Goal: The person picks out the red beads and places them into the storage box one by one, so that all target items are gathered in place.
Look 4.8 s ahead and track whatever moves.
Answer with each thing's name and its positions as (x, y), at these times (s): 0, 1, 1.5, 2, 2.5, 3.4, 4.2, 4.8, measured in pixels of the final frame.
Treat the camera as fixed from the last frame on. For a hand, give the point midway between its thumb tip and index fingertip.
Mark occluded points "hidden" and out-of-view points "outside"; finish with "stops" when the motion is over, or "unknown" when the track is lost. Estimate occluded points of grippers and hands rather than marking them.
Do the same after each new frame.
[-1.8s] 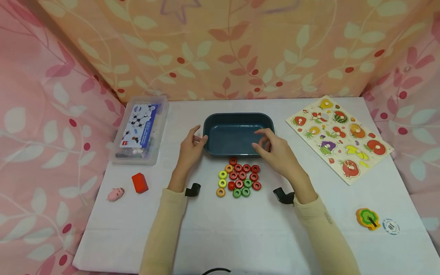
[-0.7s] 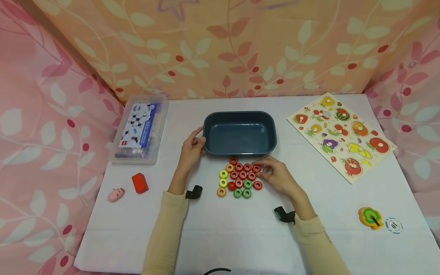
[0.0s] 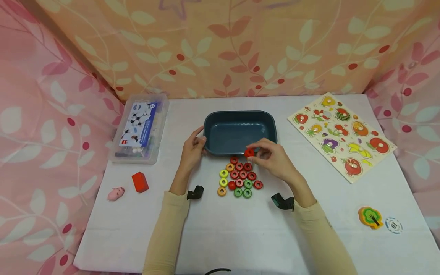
red ring bead: (250, 153) (225, 136) stops
red ring bead: (248, 167) (248, 167) (248, 167) (248, 167) (249, 168) (247, 170) (246, 159) (237, 132)
right hand: (247, 154) (222, 136) (229, 139) (237, 170) (247, 171) (245, 172) (244, 160) (235, 133)

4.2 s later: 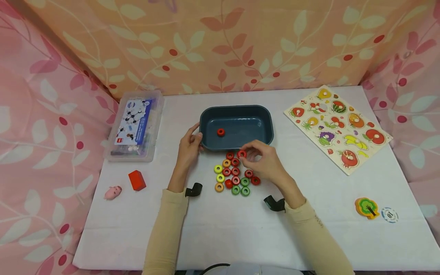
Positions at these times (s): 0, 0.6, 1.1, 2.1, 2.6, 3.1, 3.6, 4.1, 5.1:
red ring bead: (242, 154) (233, 128) (230, 131) (226, 132) stops
red ring bead: (249, 173) (249, 173) (249, 173) (249, 173) (249, 173) (247, 174) (244, 162) (241, 134) (230, 130)
right hand: (240, 156) (231, 129) (227, 130) (241, 161) (246, 176) (245, 177) (243, 164) (238, 134) (231, 130)

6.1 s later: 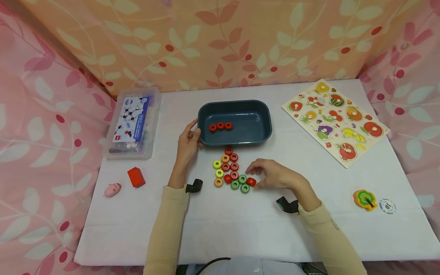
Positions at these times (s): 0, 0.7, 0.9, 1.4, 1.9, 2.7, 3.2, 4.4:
red ring bead: (251, 182) (252, 172) (250, 163) (243, 129) (234, 131) (231, 134) stops
red ring bead: (234, 167) (234, 167) (234, 167) (234, 167) (234, 167) (234, 167) (234, 166) (235, 151)
right hand: (250, 182) (248, 176) (246, 166) (240, 131) (231, 132) (226, 140) (227, 169) (233, 151)

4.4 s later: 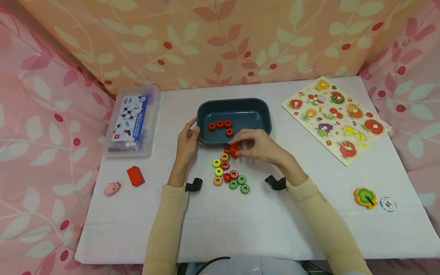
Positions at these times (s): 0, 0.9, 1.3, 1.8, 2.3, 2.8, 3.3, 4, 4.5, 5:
red ring bead: (234, 150) (235, 125) stops
red ring bead: (234, 155) (234, 155) (234, 155) (235, 156) (236, 157) (237, 158) (246, 128) (239, 131) stops
right hand: (232, 150) (234, 125) (233, 127) (226, 152) (233, 160) (235, 161) (244, 130) (237, 131) (238, 130) (233, 162)

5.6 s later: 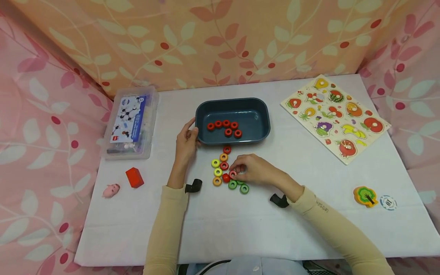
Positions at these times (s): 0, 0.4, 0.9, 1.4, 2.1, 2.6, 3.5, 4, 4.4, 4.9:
red ring bead: (233, 174) (232, 174) (235, 160) (242, 123) stops
red ring bead: (226, 178) (226, 178) (226, 178) (226, 178) (226, 178) (226, 178) (225, 178) (226, 149) (228, 130) (220, 132)
right hand: (230, 176) (230, 176) (233, 161) (239, 123) (239, 121) (236, 126) (220, 181) (222, 153) (225, 131) (217, 131)

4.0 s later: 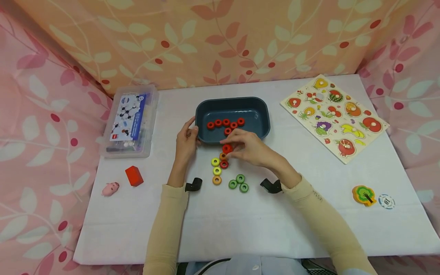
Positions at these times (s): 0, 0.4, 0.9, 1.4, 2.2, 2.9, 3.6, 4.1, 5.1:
red ring bead: (226, 148) (228, 129) (220, 131) stops
red ring bead: (224, 164) (224, 164) (224, 164) (224, 164) (224, 164) (227, 165) (239, 122) (234, 122) (234, 123)
right hand: (223, 152) (225, 130) (217, 130) (218, 130) (222, 167) (225, 167) (236, 123) (232, 123) (217, 153)

